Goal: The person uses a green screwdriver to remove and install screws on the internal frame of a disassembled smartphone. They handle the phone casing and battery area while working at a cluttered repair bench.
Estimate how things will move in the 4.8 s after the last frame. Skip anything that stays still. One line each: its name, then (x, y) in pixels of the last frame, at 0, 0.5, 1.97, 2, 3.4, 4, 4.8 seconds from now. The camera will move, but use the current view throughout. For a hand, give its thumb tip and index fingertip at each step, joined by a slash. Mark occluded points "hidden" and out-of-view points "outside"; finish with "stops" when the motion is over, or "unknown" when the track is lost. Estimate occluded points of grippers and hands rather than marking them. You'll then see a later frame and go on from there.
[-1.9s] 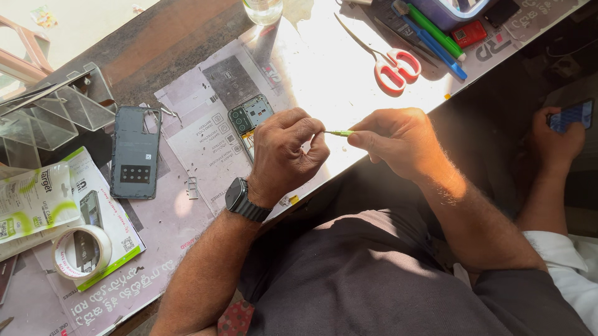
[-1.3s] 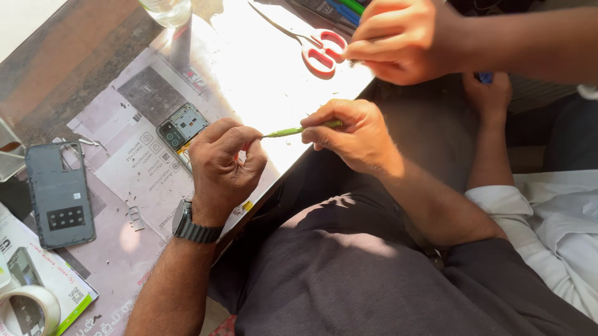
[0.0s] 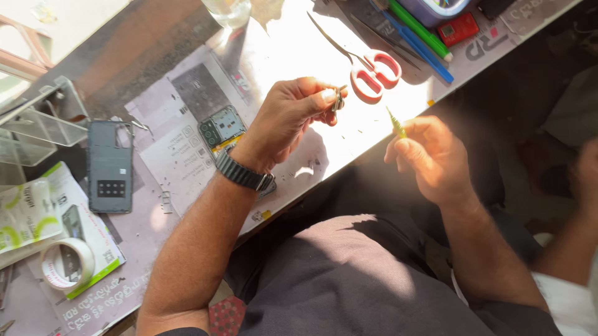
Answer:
green screwdriver: (398, 128) (355, 119) (334, 104) (337, 105) (329, 110) (329, 109) (327, 101)
bunch of metal screwdriver bits: (337, 98) (331, 95) (313, 86) (310, 86) (306, 90) (303, 87) (302, 83)
left hand: (334, 94)/(345, 95) (317, 82)/(332, 86) (296, 81)/(311, 81) (295, 80)/(310, 81) (294, 84)/(305, 88) (289, 74)/(303, 80) (290, 77)/(300, 79)
right hand: (400, 142)/(399, 130) (356, 134)/(364, 122) (342, 121)/(345, 112) (342, 121)/(347, 110) (335, 117)/(335, 116) (335, 114)/(336, 110) (336, 114)/(339, 112)

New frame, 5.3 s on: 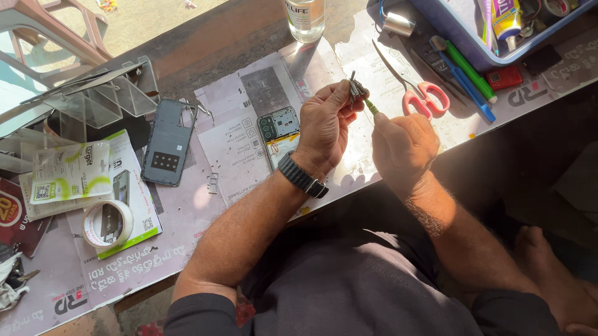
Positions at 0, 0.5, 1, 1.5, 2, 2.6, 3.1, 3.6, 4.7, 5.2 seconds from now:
green screwdriver: (373, 109) (369, 110) (372, 105) (371, 105) (371, 116) (378, 115) (373, 108) (369, 107) (424, 112) (238, 117)
bunch of metal screwdriver bits: (357, 90) (352, 85) (358, 88) (356, 86) (354, 87) (353, 79) (355, 86) (355, 91) (375, 113) (375, 113)
left hand: (344, 83)/(354, 89) (339, 80)/(350, 83) (345, 82)/(354, 86) (342, 83)/(351, 87) (340, 82)/(351, 86) (343, 77)/(351, 78) (345, 82)/(355, 85) (343, 87)/(351, 88) (335, 122)/(318, 92) (186, 121)/(174, 126)
right hand: (378, 122)/(379, 122) (382, 119)/(371, 125) (374, 114)/(381, 116) (376, 115)/(380, 123) (382, 115)/(370, 127) (377, 121)/(387, 111) (372, 115)/(380, 109) (368, 117)/(376, 112) (420, 140)/(418, 105) (242, 125)/(232, 103)

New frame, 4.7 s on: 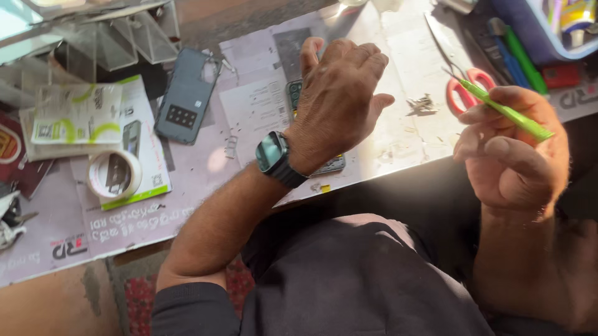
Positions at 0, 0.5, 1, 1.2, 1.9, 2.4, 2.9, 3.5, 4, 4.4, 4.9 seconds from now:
green screwdriver: (500, 108) (284, 73) (252, 73) (252, 74) (258, 62) (258, 59) (268, 52) (269, 57) (265, 60) (268, 60) (293, 50)
tiny screw: hidden hidden hidden hidden (230, 86) (225, 76) (242, 80) (241, 86) (240, 89) (242, 89) (255, 73)
left hand: (387, 100)/(380, 63) (220, 66)/(205, 70) (213, 75)/(201, 65) (214, 76)/(202, 66) (253, 99)/(249, 94) (262, 97)/(257, 90) (258, 93)/(256, 87) (257, 92)/(246, 96) (261, 93)/(247, 99) (261, 94)/(247, 98) (263, 106)/(249, 93)
right hand: (486, 138)/(495, 99) (285, 84)/(283, 55) (254, 72)/(251, 48) (254, 74)/(252, 50) (266, 62)/(265, 29) (268, 64)/(269, 34) (276, 55)/(281, 17) (279, 59)/(281, 23) (275, 62)/(276, 25) (278, 61)/(281, 26) (298, 56)/(303, 19)

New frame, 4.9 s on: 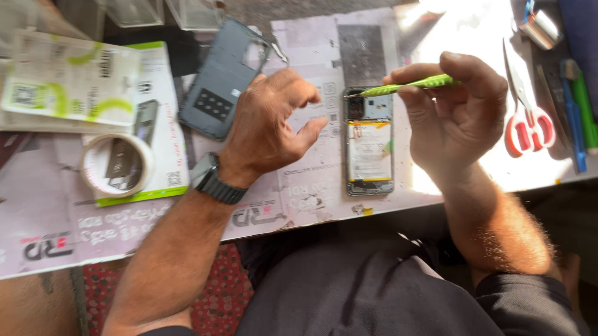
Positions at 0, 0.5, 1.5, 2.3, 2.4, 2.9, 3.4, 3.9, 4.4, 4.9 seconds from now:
green screwdriver: (407, 86) (427, 73) (409, 82) (404, 84) (404, 84) (395, 87) (387, 94) (387, 94) (388, 94) (393, 95)
tiny screw: (345, 96) (383, 92) hidden hidden hidden hidden hidden hidden hidden hidden
left hand: (323, 121)/(313, 105) (346, 172)/(348, 116) (357, 174)/(351, 118) stops
right hand: (404, 91)/(446, 62) (421, 75)/(454, 43) (407, 85)/(434, 53) (405, 85)/(431, 53) (405, 85)/(430, 54) (388, 98)/(409, 63) (387, 97)/(391, 76) (386, 94)/(394, 69) (388, 97)/(394, 78) (390, 98)/(397, 75)

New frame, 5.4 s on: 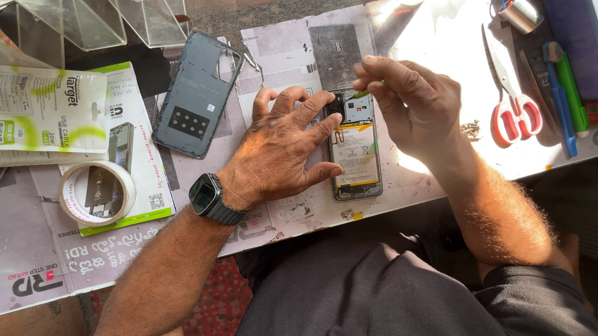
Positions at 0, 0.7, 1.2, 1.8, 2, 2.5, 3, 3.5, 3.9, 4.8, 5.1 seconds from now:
green screwdriver: (363, 93) (362, 94) (365, 89) (361, 93) (354, 98) (374, 78) (269, 125) (323, 102) (338, 98) (348, 101) (346, 99)
tiny screw: hidden hidden hidden hidden hidden hidden (247, 153) (279, 134) (292, 122) stops
left hand: (343, 173)/(334, 118) (343, 173)/(335, 121) (343, 173)/(335, 119) (342, 174)/(332, 122) (342, 173)/(334, 120) (267, 97)/(261, 66) (205, 72)/(203, 66) (277, 121)/(281, 112) (301, 124)/(293, 127) (305, 123)/(290, 132) (302, 124)/(288, 133)
right hand: (368, 86)/(371, 62) (363, 90)/(362, 62) (366, 85)/(370, 59) (359, 84)/(365, 59) (355, 89)/(360, 65) (374, 83)/(389, 41) (265, 117)/(261, 94) (328, 97)/(337, 63) (343, 94)/(358, 54) (352, 104)/(374, 61) (350, 101)/(372, 59)

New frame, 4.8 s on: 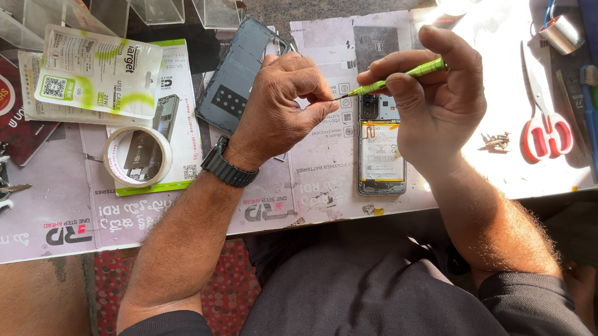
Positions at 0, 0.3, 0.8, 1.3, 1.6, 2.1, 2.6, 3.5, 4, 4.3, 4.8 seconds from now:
green screwdriver: (392, 80) (390, 79) (396, 78) (460, 73) (451, 73) (449, 73) (432, 77) (430, 79) (428, 80) (445, 77) (349, 78)
tiny screw: (334, 101) (332, 100) (336, 100) (410, 86) (406, 88) (406, 88) hidden hidden hidden hidden hidden
left hand: (340, 106)/(326, 112) (338, 106)/(324, 112) (340, 108)/(328, 104) (347, 150)/(358, 109) (347, 153)/(355, 114) (347, 156)/(356, 112) (349, 157)/(360, 115) (352, 160)/(361, 115) (362, 192)/(366, 161) (362, 188)/(354, 172) (367, 200)/(356, 194)
right hand: (396, 84)/(425, 43) (393, 82)/(422, 41) (399, 79)/(430, 41) (461, 68)/(491, 39) (448, 68)/(475, 40) (444, 68)/(469, 39) (425, 78)/(443, 43) (427, 73)/(441, 48) (428, 72)/(441, 44) (439, 66)/(457, 42) (345, 75)/(354, 48)

